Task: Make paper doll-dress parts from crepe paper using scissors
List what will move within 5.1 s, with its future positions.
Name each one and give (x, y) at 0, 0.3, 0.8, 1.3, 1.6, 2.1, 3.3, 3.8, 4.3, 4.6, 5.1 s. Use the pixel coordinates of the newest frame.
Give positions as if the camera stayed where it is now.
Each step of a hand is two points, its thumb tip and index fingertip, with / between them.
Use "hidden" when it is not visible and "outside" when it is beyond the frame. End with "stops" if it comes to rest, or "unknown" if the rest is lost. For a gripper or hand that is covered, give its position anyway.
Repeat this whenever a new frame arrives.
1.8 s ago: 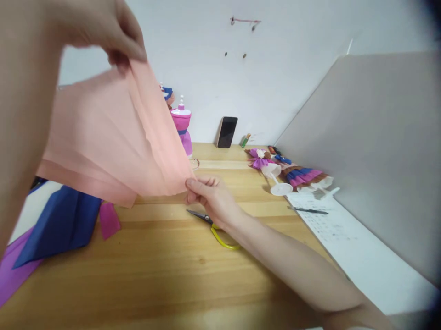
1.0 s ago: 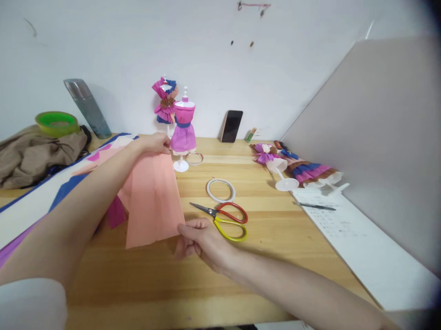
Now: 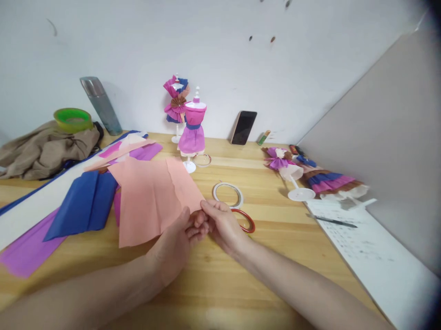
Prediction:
large peach crepe paper sheet: (153, 197) (161, 190) (154, 189) stops
scissors with red and yellow handles: (240, 220) (240, 220) (240, 220) (240, 220) (240, 220) (224, 233) (226, 275) (224, 274) (220, 271) (217, 266) (215, 260)
left hand: (191, 206)/(202, 220) (185, 205)/(203, 213) (189, 208)/(197, 211) (190, 208)/(195, 213) (190, 211)/(190, 211) (189, 212)/(184, 211) (188, 211)/(185, 209) (189, 212)/(185, 210) (189, 212)/(185, 211) (191, 214)/(186, 214) (191, 215)/(186, 214)
right hand: (200, 199)/(202, 217) (204, 196)/(206, 215) (199, 204)/(201, 223) (193, 215)/(199, 233) (195, 216)/(192, 224) (241, 242)/(221, 218) (234, 250)/(212, 271) (231, 247)/(211, 268) (226, 242)/(206, 264) (223, 238)/(205, 259) (225, 231)/(206, 254)

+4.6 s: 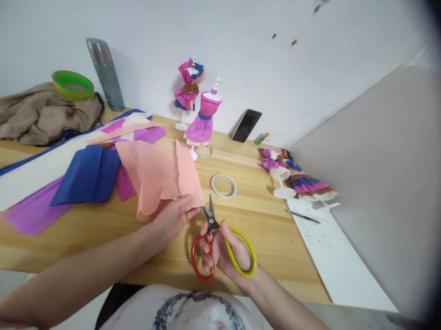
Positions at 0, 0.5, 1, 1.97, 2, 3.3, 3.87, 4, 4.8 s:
scissors with red and yellow handles: (217, 237) (216, 233) (219, 234) (220, 229) (220, 229) (219, 221) (214, 220) (215, 218) (214, 212)
left hand: (193, 196)/(189, 196) (193, 197)/(189, 196) (193, 197)/(187, 196) (193, 197)/(199, 198) (193, 197)/(199, 197) (196, 198)/(194, 201) (198, 198)/(196, 211) stops
right hand: (222, 218)/(204, 233) (225, 212)/(205, 229) (222, 213)/(207, 228) (221, 211)/(208, 226) (221, 211)/(207, 226) (220, 203)/(207, 219) (218, 199)/(202, 220) (217, 197)/(203, 219) (215, 194)/(205, 219)

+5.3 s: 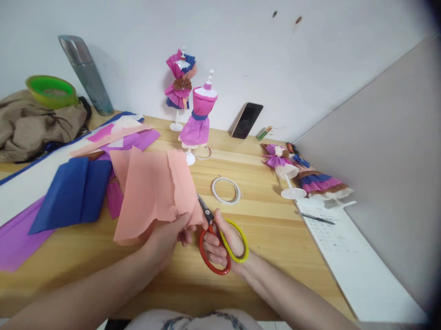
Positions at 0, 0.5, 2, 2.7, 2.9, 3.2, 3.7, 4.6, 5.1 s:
large peach crepe paper sheet: (150, 190) (151, 190) (153, 190) (155, 189) (155, 190) (154, 190) (156, 192) (158, 196) (161, 201)
scissors with red and yellow handles: (216, 232) (214, 225) (212, 219) (213, 212) (210, 211) (212, 209) (212, 208) (212, 203) (214, 202)
left hand: (197, 211)/(192, 223) (199, 212)/(191, 226) (195, 214)/(190, 228) (196, 214)/(191, 226) (195, 214)/(192, 228) (195, 215)/(188, 231) (200, 220)/(191, 236) (198, 226)/(192, 246) (203, 229)/(195, 253)
right hand: (216, 210)/(205, 229) (216, 201)/(207, 231) (215, 196)/(206, 227) (212, 189)/(205, 215) (211, 187)/(202, 217) (210, 186)/(201, 208) (211, 183)/(205, 214) (213, 179)/(205, 205) (215, 179)/(206, 205)

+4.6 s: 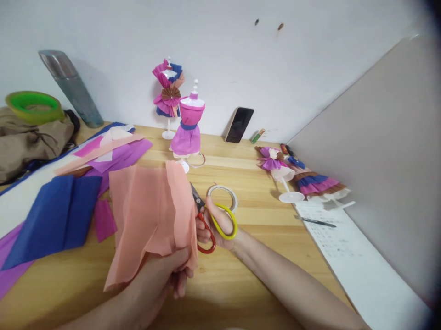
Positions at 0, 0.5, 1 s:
left hand: (192, 245)/(187, 269) (197, 249)/(190, 279) (199, 248)/(191, 281)

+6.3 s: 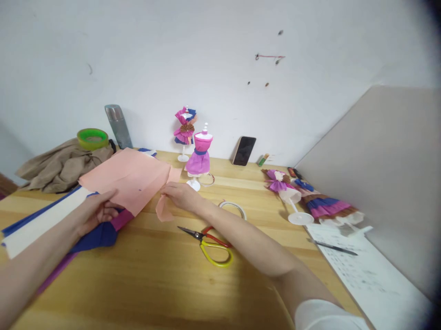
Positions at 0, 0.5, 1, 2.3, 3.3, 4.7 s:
peach crepe paper strip: (167, 192) (218, 194) (233, 175) (230, 170) (227, 175) (222, 176)
left hand: (123, 193)/(122, 199) (179, 196)/(178, 182) (235, 180)/(233, 170) (232, 166)/(223, 170) (222, 157)/(221, 157) (226, 159)/(217, 164)
right hand: (167, 194)/(160, 198) (223, 192)/(221, 191) (231, 167)/(235, 172) (234, 163)/(218, 162) (232, 162)/(227, 158) (228, 162)/(230, 170)

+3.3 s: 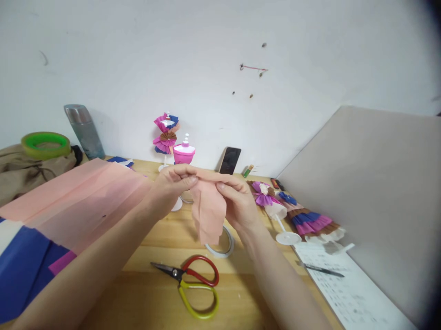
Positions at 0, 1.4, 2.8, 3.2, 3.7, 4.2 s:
peach crepe paper strip: (208, 202) (203, 201) (204, 182) (205, 177) (205, 175) (198, 176)
left hand: (202, 179)/(202, 178) (207, 181)/(197, 185) (200, 183)/(195, 187) (203, 180)/(195, 184) (204, 181)/(195, 180) (201, 179)/(195, 187)
right hand: (214, 185)/(209, 179) (210, 184)/(213, 193) (211, 180)/(214, 188) (210, 179)/(215, 186) (210, 179)/(218, 185) (214, 191)/(212, 168)

